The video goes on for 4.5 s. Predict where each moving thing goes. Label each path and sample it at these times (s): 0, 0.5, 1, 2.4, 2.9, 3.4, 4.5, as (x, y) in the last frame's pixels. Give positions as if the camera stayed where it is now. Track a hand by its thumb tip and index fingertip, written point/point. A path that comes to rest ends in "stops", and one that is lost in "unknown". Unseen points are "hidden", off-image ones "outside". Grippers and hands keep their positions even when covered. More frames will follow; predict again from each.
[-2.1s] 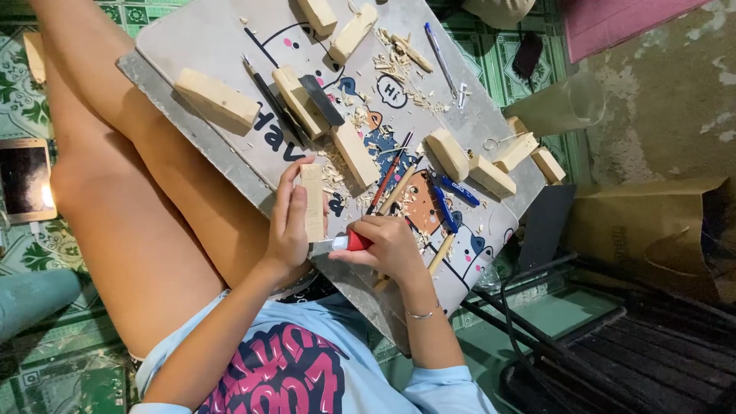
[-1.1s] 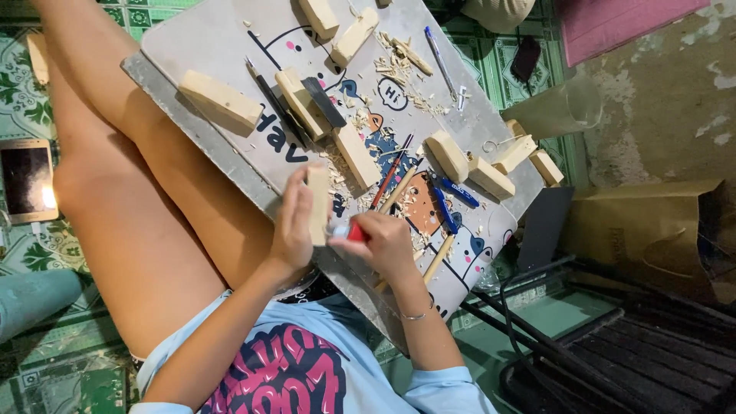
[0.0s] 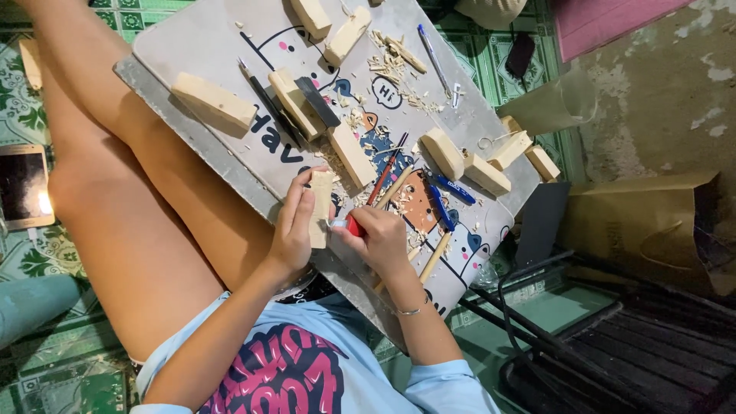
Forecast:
pale wooden block: (321, 209) (338, 243) (317, 198) (306, 194) (307, 195) (307, 198) (322, 214)
red utility knife: (352, 225) (380, 201) (344, 242) (387, 217) (340, 239) (337, 241) (369, 215)
left hand: (306, 189)/(322, 166) (330, 223)/(351, 203) (302, 175)/(324, 153) (291, 176)/(302, 142) (289, 180)/(297, 144) (289, 178)/(308, 149) (310, 195)/(328, 174)
right hand: (332, 230)/(353, 226) (365, 200)/(377, 209) (341, 228)/(351, 244) (376, 220)/(389, 203) (325, 249)/(332, 225) (319, 249)/(331, 230) (360, 217)/(364, 203)

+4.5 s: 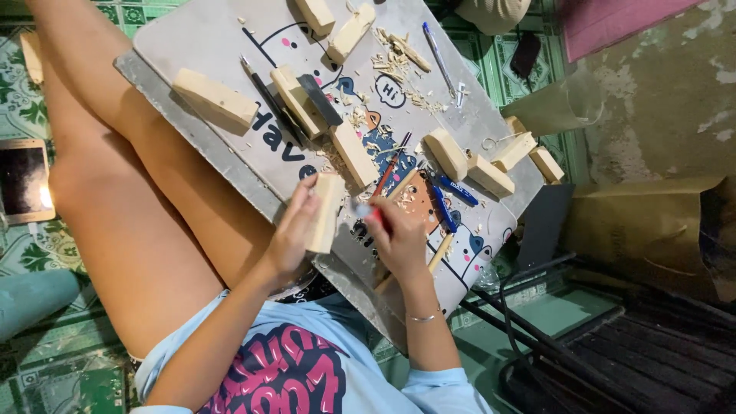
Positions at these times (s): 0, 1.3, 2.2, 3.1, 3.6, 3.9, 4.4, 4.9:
pale wooden block: (325, 213) (317, 200) (319, 205) (331, 229) (322, 212) (320, 212) (328, 223) (334, 230)
red utility knife: (373, 215) (340, 244) (339, 246) (356, 229) (345, 238) (343, 242) (351, 235) (366, 219)
left hand: (314, 194)/(332, 173) (300, 180)/(319, 152) (304, 191)/(321, 161) (311, 209)/(334, 191) (309, 195)/(327, 165) (308, 196)/(326, 166) (317, 207)/(334, 177) (324, 212)/(334, 184)
right hand: (363, 217)/(368, 202) (325, 249)/(333, 231) (320, 254)/(333, 233) (342, 232)/(354, 215) (334, 241)/(340, 225) (331, 246)/(339, 230) (338, 237)/(347, 223) (373, 206)/(364, 218)

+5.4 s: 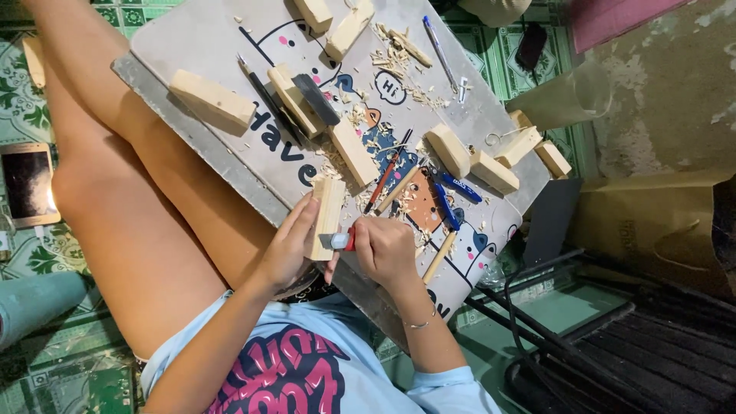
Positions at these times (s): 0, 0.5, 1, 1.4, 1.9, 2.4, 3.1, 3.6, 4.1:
pale wooden block: (325, 219) (327, 219) (330, 219) (348, 239) (328, 214) (334, 220) (334, 230) (332, 225) (341, 236)
red utility knife: (351, 239) (348, 237) (351, 237) (390, 210) (348, 241) (356, 233) (369, 224) (355, 238) (382, 216)
left hand: (307, 200)/(337, 187) (312, 206)/(334, 184) (310, 213)/(333, 186) (328, 232)/(348, 204) (308, 213)/(324, 186) (316, 216)/(333, 192) (317, 225)/(335, 201) (314, 222)/(333, 196) (326, 232)/(341, 212)
right hand: (358, 220)/(364, 246) (360, 218)/(362, 242) (364, 225)/(354, 235) (408, 202)/(392, 214) (358, 221)/(362, 250) (370, 217)/(361, 231) (383, 212)/(369, 233) (369, 221)/(358, 235) (399, 206)/(383, 226)

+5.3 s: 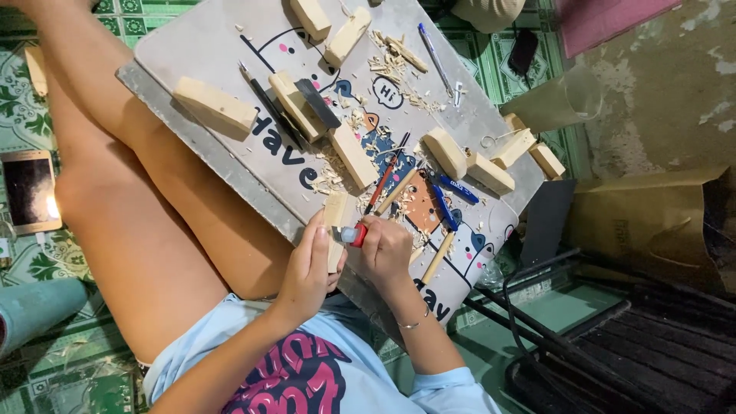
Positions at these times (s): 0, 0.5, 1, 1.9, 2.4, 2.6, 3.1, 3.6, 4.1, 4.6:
pale wooden block: (336, 232) (344, 249) (329, 232) (348, 258) (325, 236) (322, 237) (323, 233) (328, 240) (333, 243) (318, 231)
red utility knife: (359, 236) (379, 213) (354, 236) (380, 207) (375, 228) (374, 232) (350, 238) (357, 235) (383, 219) (352, 242)
left hand: (319, 230)/(335, 207) (329, 251)/(343, 226) (309, 226)/(328, 204) (329, 259)/(344, 243) (304, 227)/(325, 208) (305, 232)/(322, 212) (310, 237)/(318, 210) (314, 243)/(324, 215) (317, 247)/(327, 216) (304, 233)/(314, 206)
right hand: (375, 221)/(359, 233) (393, 203)/(376, 214) (362, 220)/(357, 239) (391, 207)/(391, 213) (394, 215)/(368, 219) (393, 223)/(366, 220) (359, 225)/(357, 237) (371, 222)/(357, 235) (396, 210)/(378, 222) (363, 226)/(355, 241)

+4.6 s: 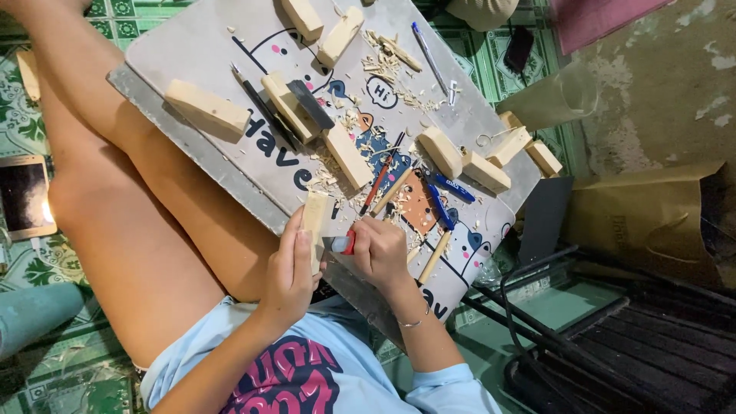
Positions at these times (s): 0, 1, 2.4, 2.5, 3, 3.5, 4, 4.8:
pale wooden block: (315, 232) (325, 241) (330, 255) (321, 248) (314, 236) (325, 248) (328, 258) (328, 260)
red utility knife: (350, 243) (355, 235) (376, 219) (364, 228) (337, 249) (352, 241) stops
left hand: (301, 234)/(311, 206) (315, 250)/(318, 215) (316, 257)/(328, 229) (307, 252)/(316, 223) (296, 237)/(307, 212) (310, 253)/(319, 221) (314, 262)/(322, 231) (314, 264)/(322, 233)
right hand: (361, 226)/(353, 242) (370, 221)/(357, 235) (391, 209)/(372, 223) (376, 217)/(362, 224) (348, 235)/(343, 250) (364, 229)/(353, 237) (372, 227)/(360, 243) (372, 226)/(356, 233)

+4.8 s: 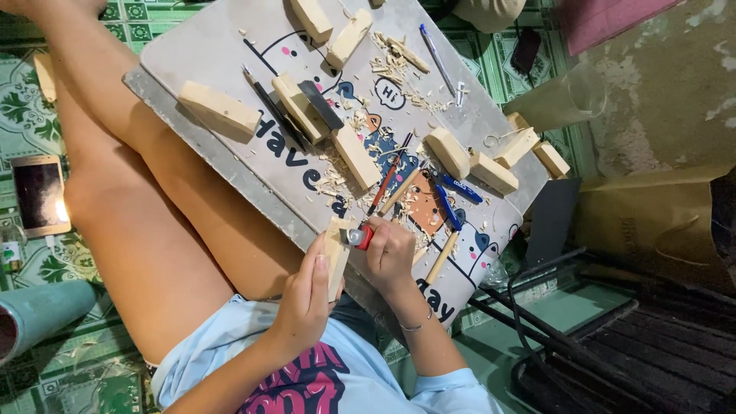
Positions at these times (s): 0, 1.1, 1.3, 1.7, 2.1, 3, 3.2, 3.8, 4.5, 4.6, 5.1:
pale wooden block: (336, 259) (332, 258) (330, 259) (330, 255) (337, 259) (322, 252) (326, 255) (331, 242) (307, 251) (304, 250) (300, 242)
red utility knife: (363, 238) (364, 236) (362, 236) (356, 246) (369, 237) (378, 227) (377, 229) (370, 230) (367, 240) (358, 244) (337, 267)
left hand: (322, 262)/(330, 232) (317, 263)/(329, 233) (315, 259)/(330, 230) (316, 257)/(325, 224) (324, 265)/(331, 231) (330, 267)/(323, 234) (337, 272)/(319, 241) (318, 261)/(336, 243) (289, 246)/(303, 214) (284, 245)/(297, 212) (280, 236)/(296, 203)
right hand: (380, 226)/(364, 232) (381, 224)/(365, 225) (377, 223)/(364, 231) (369, 232)/(360, 242) (384, 224)/(369, 231) (391, 218)/(374, 222) (389, 217)/(372, 226) (383, 222)/(369, 226) (380, 224)/(365, 237) (367, 228)/(359, 248) (344, 247)/(353, 269)

